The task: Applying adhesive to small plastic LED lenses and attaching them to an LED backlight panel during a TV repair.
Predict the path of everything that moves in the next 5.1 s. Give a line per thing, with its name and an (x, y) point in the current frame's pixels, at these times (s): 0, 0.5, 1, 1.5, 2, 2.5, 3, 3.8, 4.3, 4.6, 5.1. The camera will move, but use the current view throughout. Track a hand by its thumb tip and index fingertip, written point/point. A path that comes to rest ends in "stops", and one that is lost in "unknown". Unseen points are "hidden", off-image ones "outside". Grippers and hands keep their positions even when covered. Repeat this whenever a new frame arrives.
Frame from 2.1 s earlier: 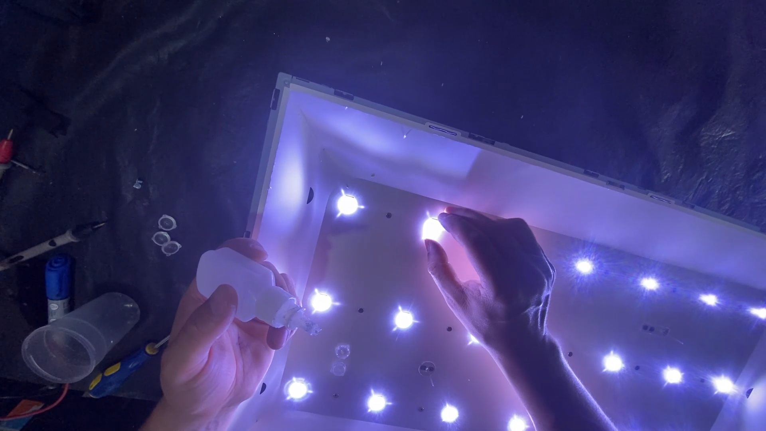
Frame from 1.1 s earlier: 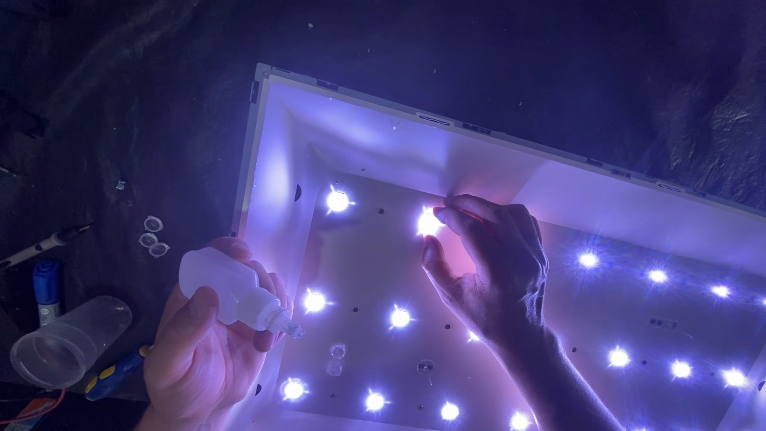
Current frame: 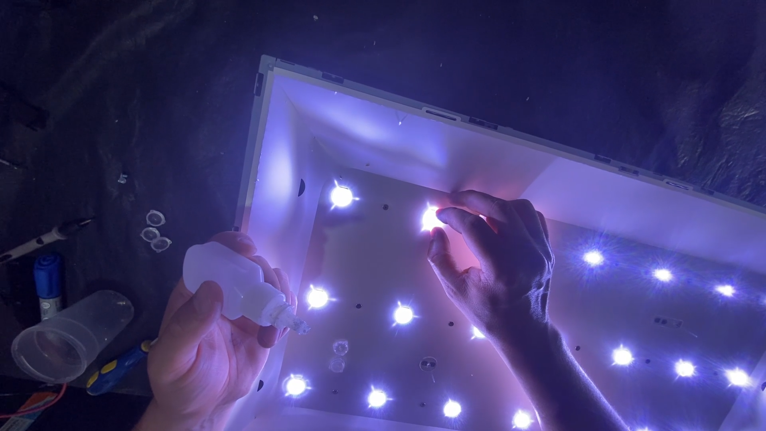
translucent white glue bottle: (235, 284) (233, 286) (234, 285) (233, 285) (233, 285) (232, 283) (216, 293) outside outside outside outside
small clear LED lens: (340, 347) (340, 347) (340, 347) (340, 347) (340, 347) (340, 347) (340, 347) (333, 342) outside outside outside
left hand: (215, 289)/(248, 250) (212, 290)/(248, 254) (212, 290)/(248, 252) (210, 291)/(248, 251) (212, 289)/(247, 252) (209, 288)/(248, 252) (186, 294)/(237, 256) outside/(105, 405) outside outside outside
right hand: (442, 224)/(443, 218) (441, 225)/(440, 211) (441, 224)/(442, 218) (440, 224)/(441, 217) (439, 225)/(441, 216) (437, 223)/(441, 216) (458, 243)/(459, 234) (361, 348)/(339, 341) outside outside outside

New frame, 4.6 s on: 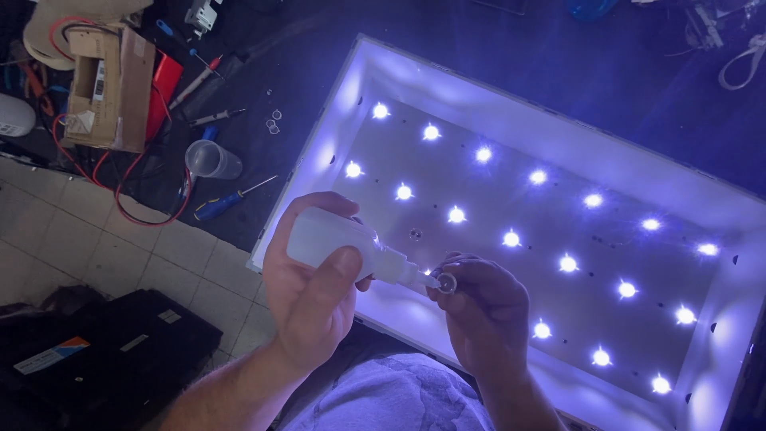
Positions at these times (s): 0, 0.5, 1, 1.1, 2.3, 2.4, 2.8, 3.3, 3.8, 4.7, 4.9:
translucent white glue bottle: (347, 248) (395, 281) (385, 289) (385, 292) (382, 284) (383, 283) (380, 281) (383, 291) (377, 298) stops
small clear LED lens: (446, 283) (492, 321) (477, 318) (478, 318) (476, 309) (476, 308) (476, 308) (478, 306) (483, 301) (476, 302) (476, 303)
left hand: (353, 255)/(354, 211) (401, 285)/(397, 241) (404, 298)/(385, 248) (406, 300)/(382, 249) (405, 294)/(377, 242) (406, 295)/(379, 242) (398, 293)/(373, 237) (404, 306)/(371, 247) (400, 308)/(369, 255) (400, 317)/(370, 255) (403, 317)/(373, 255)
right hand: (442, 298)/(447, 271) (491, 328)/(495, 303) (479, 326)/(484, 306) (485, 329)/(484, 306) (479, 318)/(481, 298) (478, 317)/(480, 298) (477, 317)/(479, 294) (479, 316)/(480, 295) (483, 313)/(487, 290) (479, 314)/(480, 290) (479, 316)/(479, 291)

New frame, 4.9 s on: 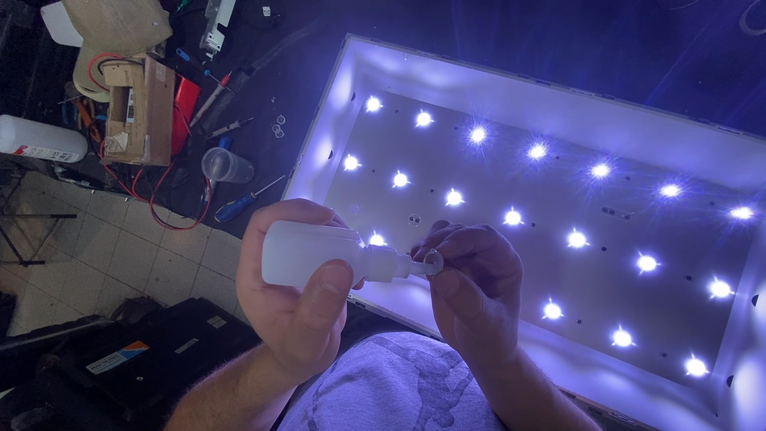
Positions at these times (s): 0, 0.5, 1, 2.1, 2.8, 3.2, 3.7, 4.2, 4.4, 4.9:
translucent white glue bottle: (327, 256) (333, 258) (339, 200) (430, 142) (436, 137) (433, 134) (433, 134) (404, 125) (403, 136) (396, 154)
small clear LED lens: (432, 262) (435, 265) (479, 250) (497, 178) (484, 172) (480, 169) (480, 167) (492, 168) (515, 180) (532, 156)
left hand: (341, 267)/(324, 218) (348, 268)/(329, 221) (325, 210)/(346, 184) (443, 141)/(425, 128) (454, 134)/(430, 125) (455, 133)/(424, 122) (456, 135)/(423, 121) (389, 114)/(407, 103) (397, 139)/(410, 129) (391, 159)/(399, 150)
right hand: (438, 276)/(442, 253) (441, 282)/(445, 256) (477, 258)/(493, 240) (503, 179)/(498, 176) (496, 178)/(492, 173) (491, 175)/(485, 171) (492, 175)/(485, 171) (496, 176)/(494, 170) (510, 186)/(523, 179) (532, 161)/(539, 156)

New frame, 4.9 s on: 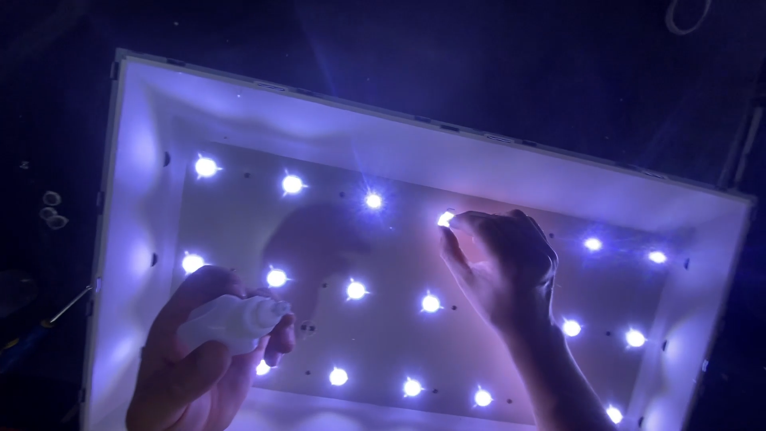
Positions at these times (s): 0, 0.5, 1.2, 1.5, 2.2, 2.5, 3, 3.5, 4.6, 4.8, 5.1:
translucent white glue bottle: (233, 323) (191, 304) (185, 292) (188, 290) (197, 283) (198, 282) (176, 287) (169, 322) (172, 311) (172, 312) (121, 339)
small clear LED lens: (444, 221) (371, 200) (373, 197) (372, 197) (376, 198) (375, 197) (375, 197) (375, 197) (373, 195) (367, 199) (367, 199)
left hand: (221, 352)/(243, 297) (177, 327)/(206, 281) (171, 310)/(200, 274) (172, 307)/(202, 275) (185, 300)/(210, 268) (181, 302)/(209, 268) (152, 284)/(195, 273) (191, 249)/(208, 289) (184, 246)/(200, 286) (182, 247)/(201, 285) (125, 267)/(155, 308)
right hand: (444, 226)/(452, 224) (389, 200)/(376, 194) (380, 200)/(371, 182) (375, 210)/(378, 187) (384, 207)/(379, 190) (383, 205)/(379, 189) (383, 205)/(379, 194) (383, 205)/(379, 193) (383, 201)/(376, 187) (381, 203)/(380, 190) (426, 198)/(427, 201)

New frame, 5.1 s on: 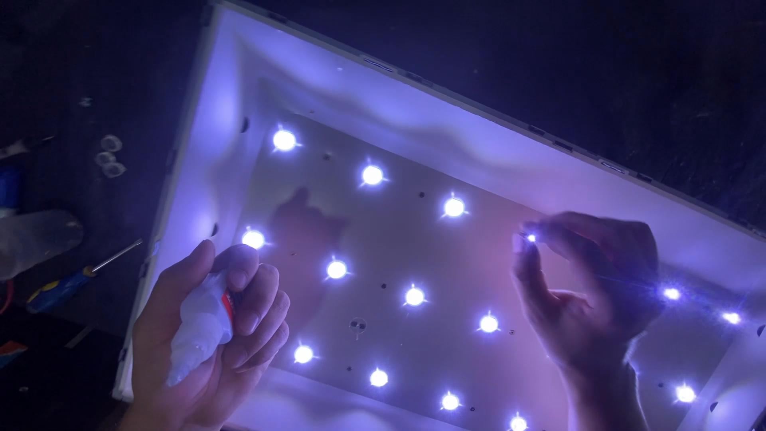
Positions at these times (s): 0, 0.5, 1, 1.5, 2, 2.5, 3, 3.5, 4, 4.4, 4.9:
translucent white glue bottle: (201, 326) outside outside outside outside outside outside outside outside outside outside
small clear LED lens: (111, 144) (111, 144) hidden hidden hidden hidden hidden hidden hidden outside outside
left hand: (209, 248)/(235, 296) (96, 407)/outside outside outside outside outside outside outside outside outside unknown
right hand: (526, 226)/(528, 230) (204, 262)/(191, 236) (188, 157)/(166, 160) (256, 366)/(266, 357) (511, 430)/outside (457, 366)/(451, 343) (457, 384)/(456, 376) outside outside outside outside

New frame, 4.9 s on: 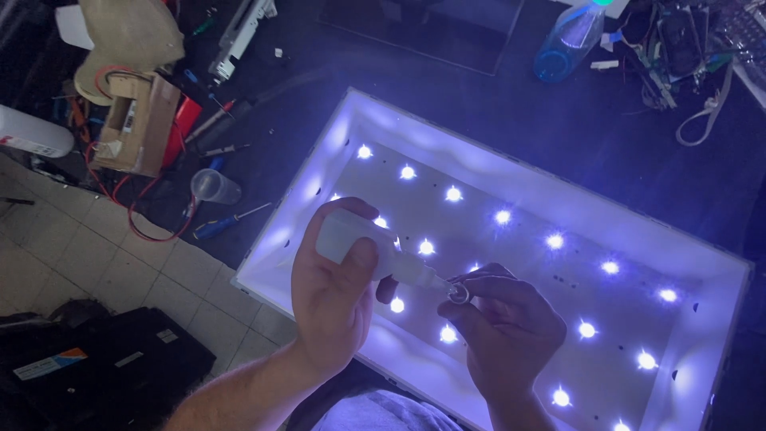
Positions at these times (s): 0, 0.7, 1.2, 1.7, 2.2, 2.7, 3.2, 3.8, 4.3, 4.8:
translucent white glue bottle: (369, 250) (362, 241) (360, 248) (358, 253) (357, 255) (358, 252) (348, 245) (349, 257) (351, 263) (351, 268)
left hand: (369, 241)/(375, 221) (371, 236)/(367, 212) (375, 251)/(357, 218) (376, 258)/(355, 223) (378, 261)/(354, 224) (380, 258)/(353, 220) (352, 243)/(343, 207) (361, 258)/(346, 222) (367, 270)/(343, 228) (368, 274)/(341, 230)
right hand: (438, 303)/(470, 285) (428, 296)/(463, 281) (432, 290)/(468, 280) stops

